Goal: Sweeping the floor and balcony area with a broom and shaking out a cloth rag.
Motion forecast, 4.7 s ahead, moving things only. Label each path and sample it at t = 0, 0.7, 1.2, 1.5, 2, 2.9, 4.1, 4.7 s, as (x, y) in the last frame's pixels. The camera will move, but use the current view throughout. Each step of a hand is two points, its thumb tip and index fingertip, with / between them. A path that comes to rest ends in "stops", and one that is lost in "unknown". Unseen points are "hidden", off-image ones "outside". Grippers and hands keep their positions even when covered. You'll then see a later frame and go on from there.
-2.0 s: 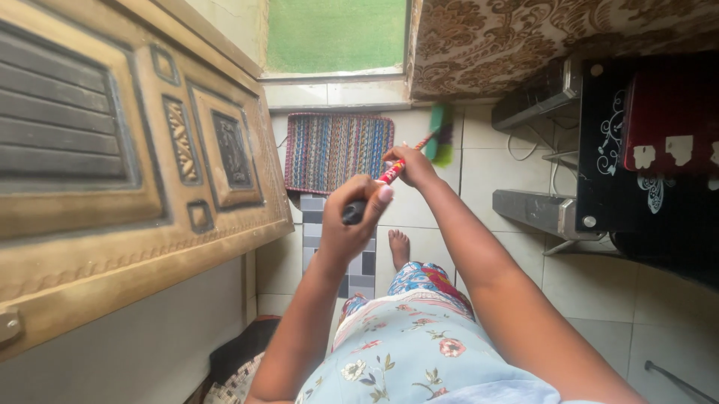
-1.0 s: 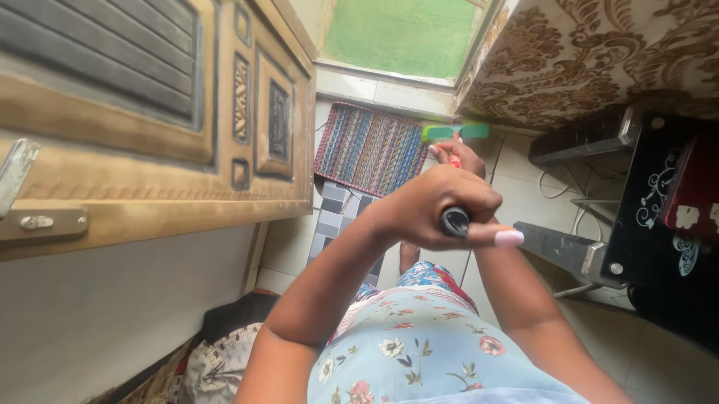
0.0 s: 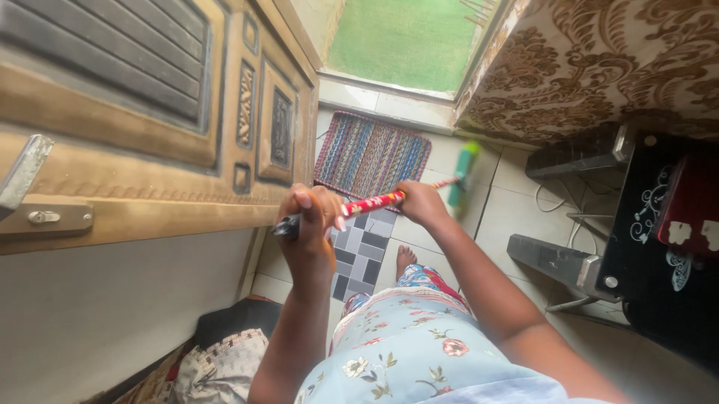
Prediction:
broom with red floral handle and green head: (388, 200) (399, 186) (428, 211) (418, 212) (408, 256) (339, 369) (283, 270) (253, 269)
left hand: (309, 196)/(320, 217) (387, 198)/(382, 209) (455, 212)/(424, 225) (463, 286)/(424, 272) (366, 273)/(369, 289) outside (278, 271)/(268, 287) (185, 295)/(200, 312)
right hand: (394, 203)/(394, 197) (396, 185)/(389, 178) (418, 187)/(414, 192) (415, 201)/(409, 194) (421, 239)/(413, 235) (357, 342)/(355, 331) (305, 236)/(306, 246) (270, 261)/(272, 260)

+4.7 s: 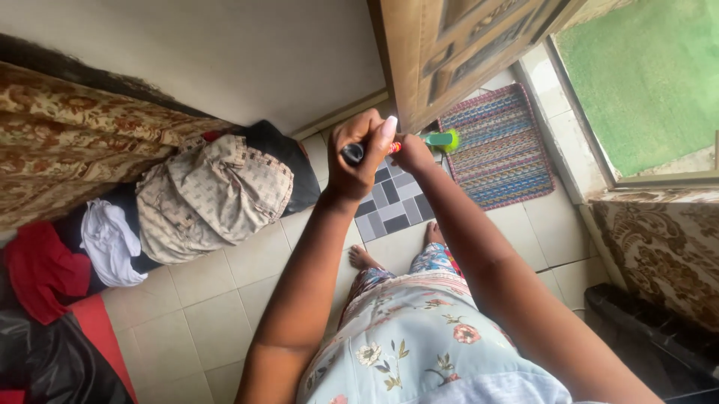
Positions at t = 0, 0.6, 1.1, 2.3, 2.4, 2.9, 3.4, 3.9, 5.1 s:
broom with red floral handle and green head: (395, 147) (336, 198) (371, 186) (441, 169) (444, 172) (424, 129) (435, 161) (436, 183) (384, 257)
left hand: (390, 123)/(378, 147) (403, 269)/(388, 248) (406, 252)/(386, 238) (498, 198)/(471, 182) (499, 202)/(476, 186) (477, 128)/(453, 131) (473, 146)/(447, 142) (542, 197)/(533, 184) (349, 308)/(314, 279)
right hand: (384, 147)/(383, 147) (367, 178)/(346, 183) (383, 174)/(378, 179) (464, 148)/(455, 151) (450, 168)/(443, 170) (420, 143)/(423, 140) (402, 179)/(407, 171) (495, 147)/(479, 154) (334, 272)/(346, 267)

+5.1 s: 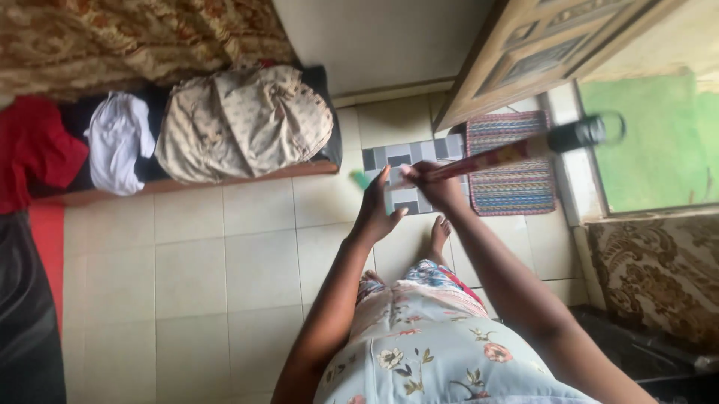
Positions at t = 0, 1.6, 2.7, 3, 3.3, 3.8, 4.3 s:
broom with red floral handle and green head: (455, 169) (399, 231) (437, 159) (456, 152) (511, 135) (459, 154) (540, 142)
left hand: (409, 211)/(391, 166) (444, 225)/(440, 223) (448, 155)/(448, 141) (455, 162)/(456, 152) (513, 144)/(514, 139) (454, 158)/(454, 153) (537, 151)/(538, 145)

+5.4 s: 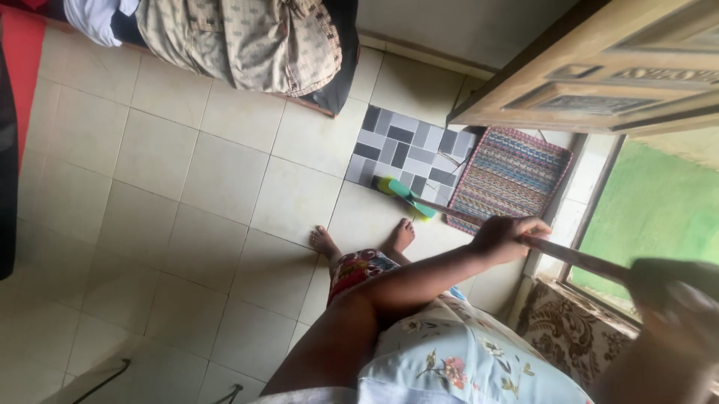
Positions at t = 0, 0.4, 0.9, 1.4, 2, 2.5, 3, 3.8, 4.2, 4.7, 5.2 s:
broom with red floral handle and green head: (522, 238) (509, 221) (368, 219) (144, 242) outside outside outside outside outside outside outside
left hand: (545, 237)/(547, 230) (539, 217)/(539, 204) (410, 199)/(410, 190) (202, 201)/(198, 192) (24, 213)/(19, 210) outside outside outside outside outside outside
right hand: (626, 288)/(617, 295) (540, 316)/(558, 312) (402, 258)/(422, 264) (49, 300)/(66, 292) outside outside outside outside outside outside outside

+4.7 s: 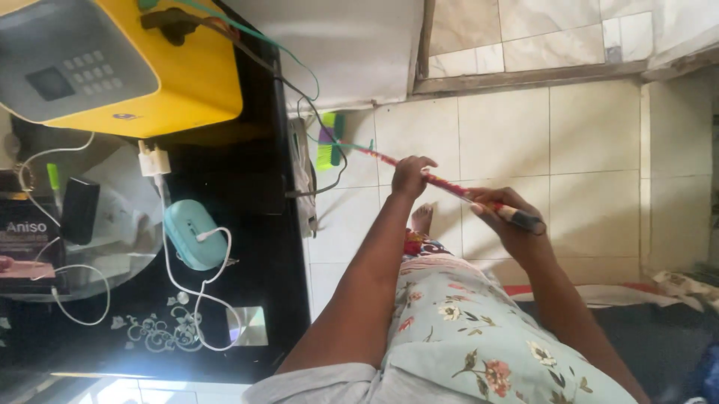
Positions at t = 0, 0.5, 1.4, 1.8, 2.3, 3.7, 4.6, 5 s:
broom with red floral handle and green head: (434, 180) (528, 111) outside outside outside outside outside outside
left hand: (427, 173)/(434, 166) (521, 122)/(532, 113) outside outside outside outside outside outside
right hand: (476, 209)/(479, 203) (619, 106)/(624, 101) outside outside unknown

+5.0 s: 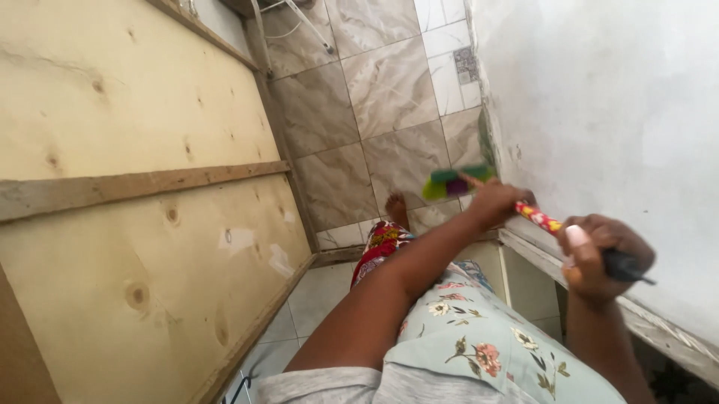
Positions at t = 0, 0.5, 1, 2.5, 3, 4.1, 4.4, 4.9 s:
broom with red floral handle and green head: (522, 209) (504, 139) (462, 147) outside (300, 28) outside outside (351, 20)
left hand: (532, 207)/(534, 205) (527, 140)/(521, 135) (476, 140)/(477, 135) outside (317, 50)/(317, 40) outside (363, 31)/(368, 22) (378, 69)/(380, 62)
right hand: (589, 232)/(596, 247) (569, 200)/(570, 212) (513, 157)/(530, 176) outside outside outside outside outside

